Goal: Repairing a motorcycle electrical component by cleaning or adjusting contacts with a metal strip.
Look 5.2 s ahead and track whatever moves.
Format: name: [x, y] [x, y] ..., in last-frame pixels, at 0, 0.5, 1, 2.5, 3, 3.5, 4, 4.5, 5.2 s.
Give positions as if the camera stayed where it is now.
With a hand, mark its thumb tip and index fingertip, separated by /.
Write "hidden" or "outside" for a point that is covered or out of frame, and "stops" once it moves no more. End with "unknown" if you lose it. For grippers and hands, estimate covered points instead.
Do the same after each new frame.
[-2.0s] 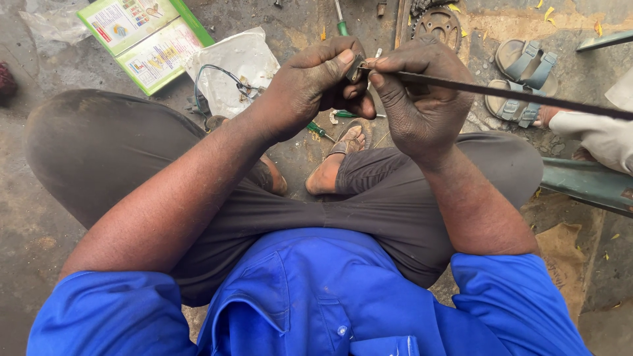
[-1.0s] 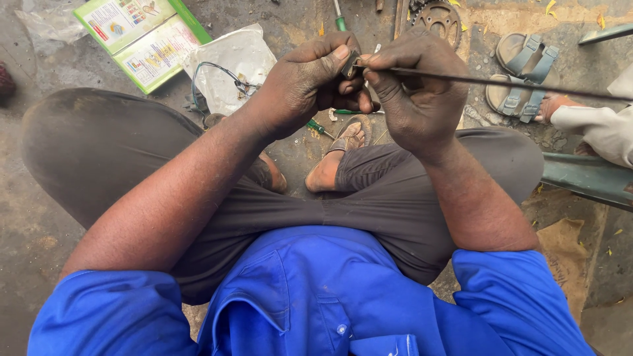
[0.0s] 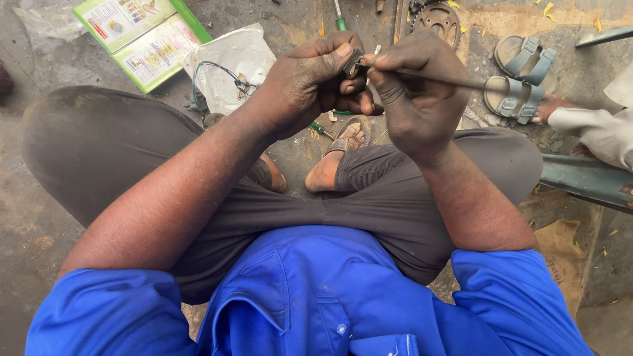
long flat metal strip: [470, 85] [464, 135] hidden [357, 26] [353, 30] stops
small black electrical component: [353, 63] [350, 62] [352, 62] [349, 52] [342, 54] [343, 50] stops
left hand: [346, 43]/[365, 67] [341, 42]/[362, 63] [345, 43]/[362, 64] [342, 32]/[360, 51] [335, 28]/[358, 51] [331, 30]/[353, 49] [329, 29]/[350, 45] [332, 28]/[355, 47] [333, 28]/[355, 46]
right hand: [373, 72]/[385, 65] [361, 75]/[373, 74] [365, 71]/[377, 70] [374, 72]/[365, 59] [358, 72]/[356, 67] [356, 68]/[354, 63] [353, 71]/[351, 69] [355, 69]/[354, 66] [352, 67]/[351, 60]

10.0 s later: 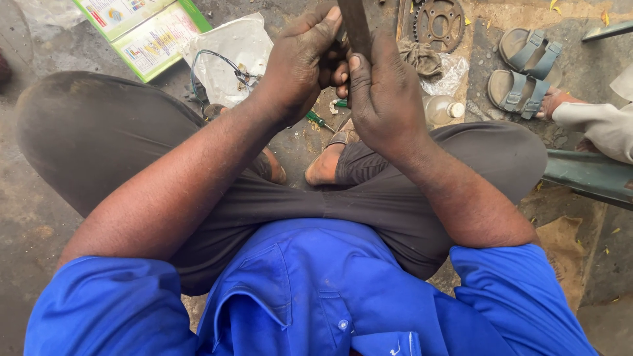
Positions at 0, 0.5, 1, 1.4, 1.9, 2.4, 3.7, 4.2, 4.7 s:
long flat metal strip: [356, 25] [356, 25] [362, 25] [361, 25] [361, 26] [364, 22] [349, 10] [357, 14] [365, 15]
small black electrical component: [341, 35] [341, 35] [346, 38] [345, 36] [346, 37] [348, 36] [357, 48] [353, 49] [358, 53]
left hand: [333, 11]/[353, 30] [333, 15]/[353, 32] [336, 15]/[356, 35] [334, 14]/[355, 32] [336, 16]/[356, 33] [337, 13]/[356, 30] [349, 25]/[365, 50] [348, 25]/[373, 35] [350, 26]/[374, 38]
right hand: [354, 56]/[353, 53] [353, 55]/[352, 51] [357, 54]/[355, 46] [356, 52]/[354, 51] [355, 53]/[354, 46] [361, 46]/[357, 41] [382, 53]/[383, 47] [374, 52]/[367, 50] [379, 50]/[374, 53]

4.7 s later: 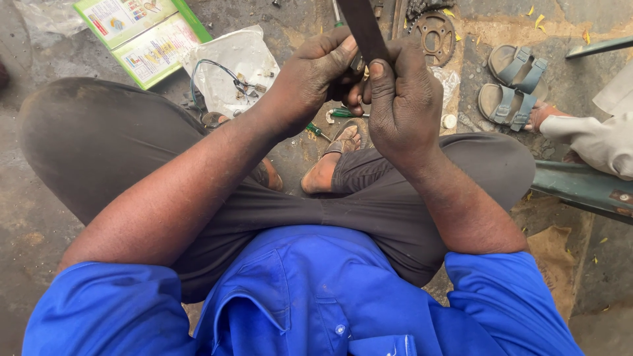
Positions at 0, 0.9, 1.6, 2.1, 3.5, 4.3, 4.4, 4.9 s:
long flat metal strip: [364, 28] [365, 30] [354, 31] [425, 30] [511, 48] [507, 60] stops
small black electrical component: [357, 63] [350, 47] [343, 50] [362, 31] [376, 56] [381, 59] stops
left hand: [349, 38]/[372, 49] [340, 28]/[365, 43] [336, 26]/[355, 41] [346, 27]/[357, 41] [362, 49]/[372, 43] [366, 56]/[374, 45] stops
right hand: [377, 60]/[372, 64] [372, 60]/[367, 60] [364, 64]/[360, 62] [417, 44]/[416, 39] [403, 53]/[411, 40] [405, 49]/[422, 49] stops

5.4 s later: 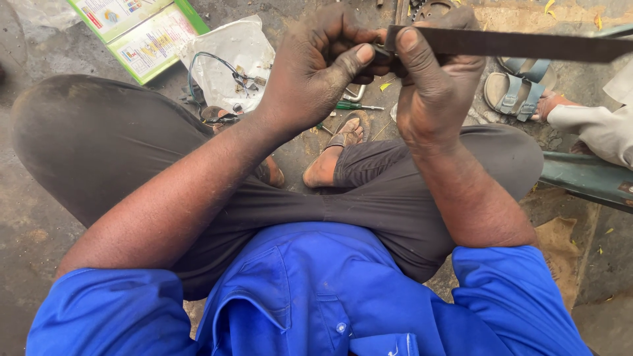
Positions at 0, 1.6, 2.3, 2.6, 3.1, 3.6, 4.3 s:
long flat metal strip: [514, 44] [524, 57] [469, 74] [454, 74] [444, 80] [443, 80] [447, 93]
small black electrical component: [382, 52] [380, 47] [349, 67] hidden hidden hidden [347, 66]
left hand: [368, 48]/[375, 39] [365, 47]/[370, 38] [349, 59]/[346, 53] [348, 65]/[338, 61] [348, 71]/[326, 71] [337, 75]/[317, 71] [342, 82]/[325, 76]
right hand: [410, 36]/[420, 42] [405, 38]/[418, 42] [382, 54]/[376, 49] [381, 67]/[383, 71] [382, 71]/[380, 80] [377, 73]/[373, 79] [379, 84]/[377, 90]

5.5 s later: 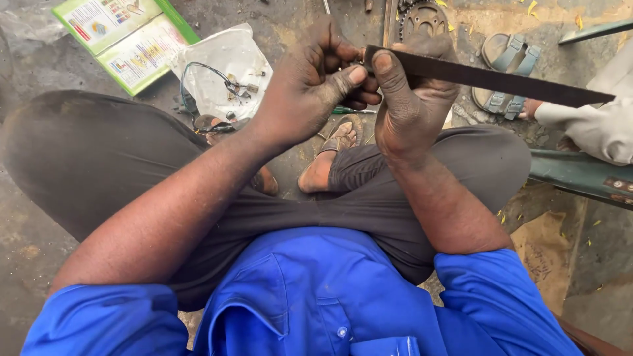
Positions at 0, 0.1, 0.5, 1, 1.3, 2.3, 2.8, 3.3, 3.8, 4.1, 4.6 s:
long flat metal strip: [490, 79] [493, 77] [501, 60] [500, 70] [500, 66] [510, 33] [505, 38] [511, 44] [445, 96] [435, 96] [463, 84]
small black electrical component: [361, 67] [366, 68] [374, 67] [371, 69] [370, 69] [363, 53] [364, 59] [362, 56] [357, 68] [352, 73] [339, 65]
left hand: [356, 69]/[353, 55] [356, 67]/[352, 54] [359, 67]/[357, 54] [359, 69]/[358, 56] [357, 69]/[356, 57] [363, 67]/[373, 44] [361, 71]/[368, 43] [363, 67]/[366, 43] [361, 80]/[357, 62] [354, 83]/[350, 70] [335, 63]/[336, 55]
right hand: [386, 59]/[399, 63] [389, 57]/[403, 63] [404, 53]/[417, 52] [392, 58]/[408, 63] [391, 55]/[409, 56] [409, 42]/[418, 28] [390, 51]/[402, 39] [384, 60]/[395, 50] [382, 79]/[385, 77] [375, 85]/[384, 80] [383, 76]/[387, 69]

